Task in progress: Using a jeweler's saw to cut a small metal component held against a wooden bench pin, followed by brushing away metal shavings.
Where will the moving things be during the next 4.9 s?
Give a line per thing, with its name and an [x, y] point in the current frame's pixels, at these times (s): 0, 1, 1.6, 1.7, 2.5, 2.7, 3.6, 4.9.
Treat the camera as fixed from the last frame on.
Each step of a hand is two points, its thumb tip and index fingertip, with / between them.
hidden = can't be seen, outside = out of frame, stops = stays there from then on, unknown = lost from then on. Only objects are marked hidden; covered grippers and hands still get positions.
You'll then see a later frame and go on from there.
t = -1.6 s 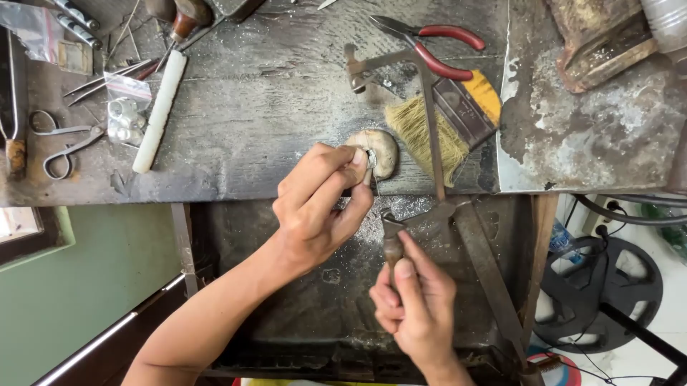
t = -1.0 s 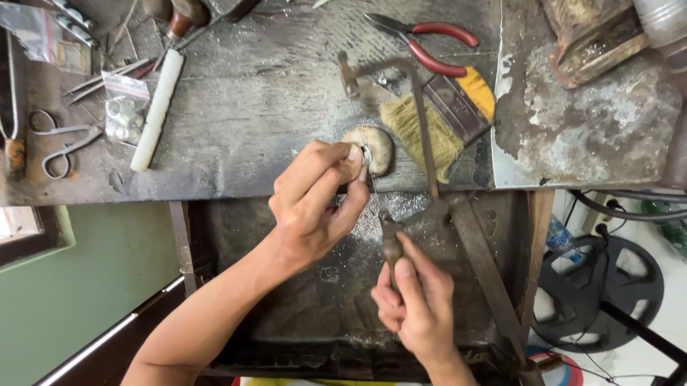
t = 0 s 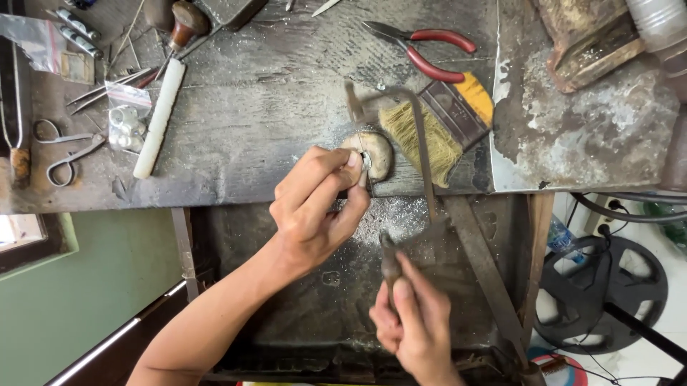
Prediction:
jeweler's saw with wooden handle: [427, 177] [431, 187] [434, 185] [431, 161] [431, 188] [426, 189] [430, 180] [369, 189]
right hand: [396, 285]/[374, 275] [399, 297]/[391, 261] [400, 294]/[390, 258] [400, 276]/[396, 237] [405, 292]/[394, 253] [399, 300]/[391, 259] [403, 292]/[396, 251] [399, 271]/[404, 249]

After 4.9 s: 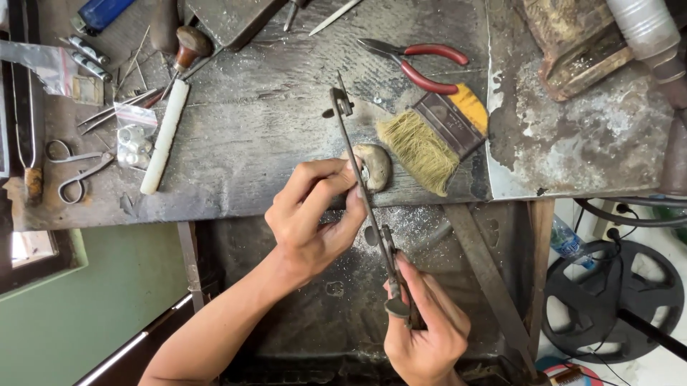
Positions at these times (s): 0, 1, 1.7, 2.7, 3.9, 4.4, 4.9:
jeweler's saw with wooden handle: [367, 202] [369, 198] [380, 199] [397, 204] [368, 225] [399, 215] [381, 208]
small silver ring piece: [359, 168] [361, 168] [366, 173] [363, 172] [363, 171] [359, 172] [333, 177]
left hand: [351, 181]/[353, 179] [354, 181]/[356, 176] [355, 178]/[357, 172] [355, 179]/[357, 175] [354, 180]/[356, 184] [351, 178]/[351, 167] [325, 187]/[325, 185]
right hand: [399, 282]/[403, 260] [386, 278]/[398, 256] [388, 279]/[401, 254] [387, 289]/[391, 268] [384, 302]/[395, 279] [409, 304]/[419, 276] [376, 298]/[387, 267]

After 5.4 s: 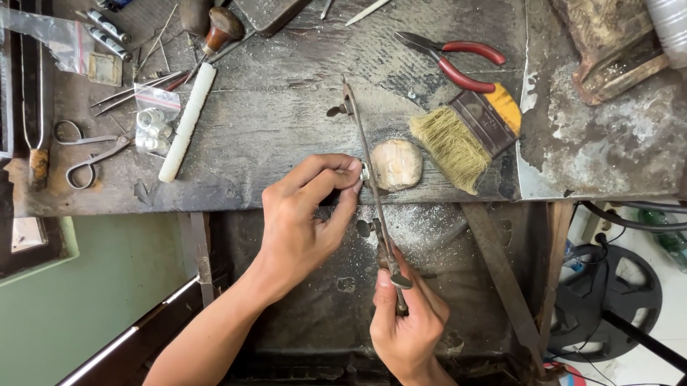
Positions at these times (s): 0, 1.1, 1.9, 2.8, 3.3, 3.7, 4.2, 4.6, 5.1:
jeweler's saw with wooden handle: [377, 200] [384, 202] [365, 228] [434, 209] [436, 202] [436, 200] [434, 203] [514, 184] [448, 169]
small silver ring piece: [364, 173] [365, 173] [365, 173] [366, 173] [366, 174] [365, 174] [364, 173] [384, 177] [400, 169]
left hand: [353, 180]/[353, 183] [355, 181]/[354, 190] [353, 181]/[353, 195] [353, 181]/[355, 188] [351, 183]/[355, 188] [353, 182]/[355, 189] [352, 182]/[354, 189] [376, 184]/[374, 185] [390, 177]/[388, 183]
right hand: [384, 276]/[391, 251] [376, 288]/[379, 269] [380, 306]/[389, 283] [390, 306]/[396, 279] [389, 306]/[392, 272] [390, 305]/[395, 268] [390, 309]/[395, 273] [430, 303]/[467, 249] [431, 267]/[431, 246]

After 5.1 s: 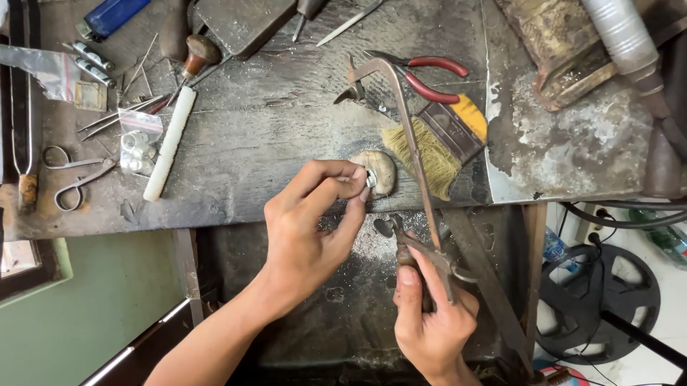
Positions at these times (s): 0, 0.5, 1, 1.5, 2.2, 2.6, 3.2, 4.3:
jeweler's saw with wooden handle: [421, 177] [402, 185] [417, 214] [413, 203] [438, 219] [439, 211] [442, 198] [446, 202]
right hand: [408, 273]/[409, 252] [403, 270]/[405, 250] [415, 292]/[415, 279] [410, 289]/[411, 273] [415, 311]/[418, 292] [414, 301]/[417, 279] [415, 299]/[416, 273] [423, 307]/[415, 278]

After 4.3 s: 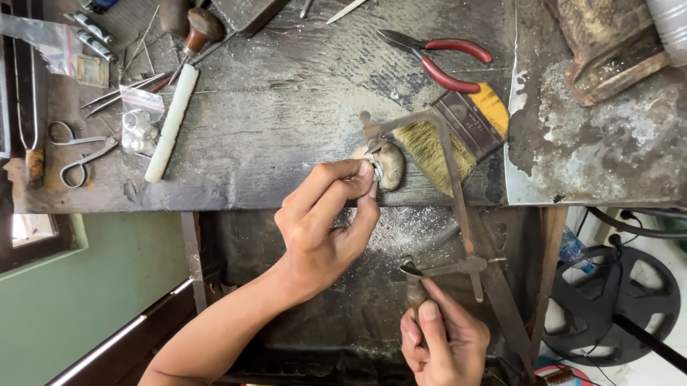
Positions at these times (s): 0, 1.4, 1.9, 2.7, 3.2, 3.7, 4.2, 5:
jeweler's saw with wooden handle: [458, 198] [451, 203] [448, 192] [449, 186] [448, 184] [450, 188] [444, 195] [411, 211]
right hand: [425, 306]/[419, 275] [424, 312]/[418, 278] [422, 305]/[415, 271] [423, 300]/[414, 264] [422, 299]/[414, 265] [424, 304]/[419, 270] [424, 308]/[414, 278] [408, 301]/[414, 296]

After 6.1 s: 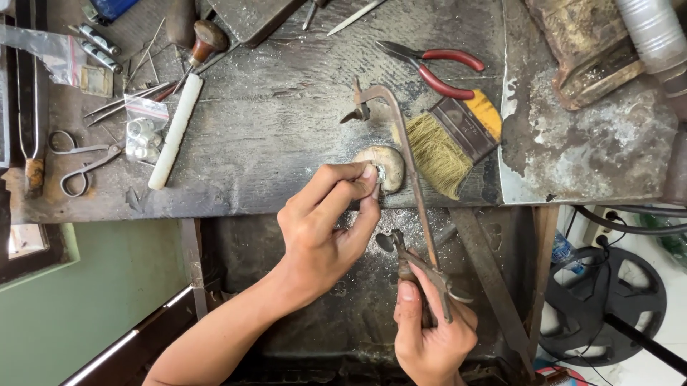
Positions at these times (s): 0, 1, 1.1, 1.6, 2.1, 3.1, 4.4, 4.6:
jeweler's saw with wooden handle: [418, 195] [425, 202] [429, 210] [422, 205] [436, 232] [428, 195] [452, 197] [455, 208]
right hand: [407, 286]/[410, 266] [416, 292]/[417, 274] [419, 299]/[417, 281] [414, 294]/[414, 277] [417, 317]/[420, 303] [411, 294]/[414, 273] [413, 295]/[415, 268] [416, 314]/[418, 279]

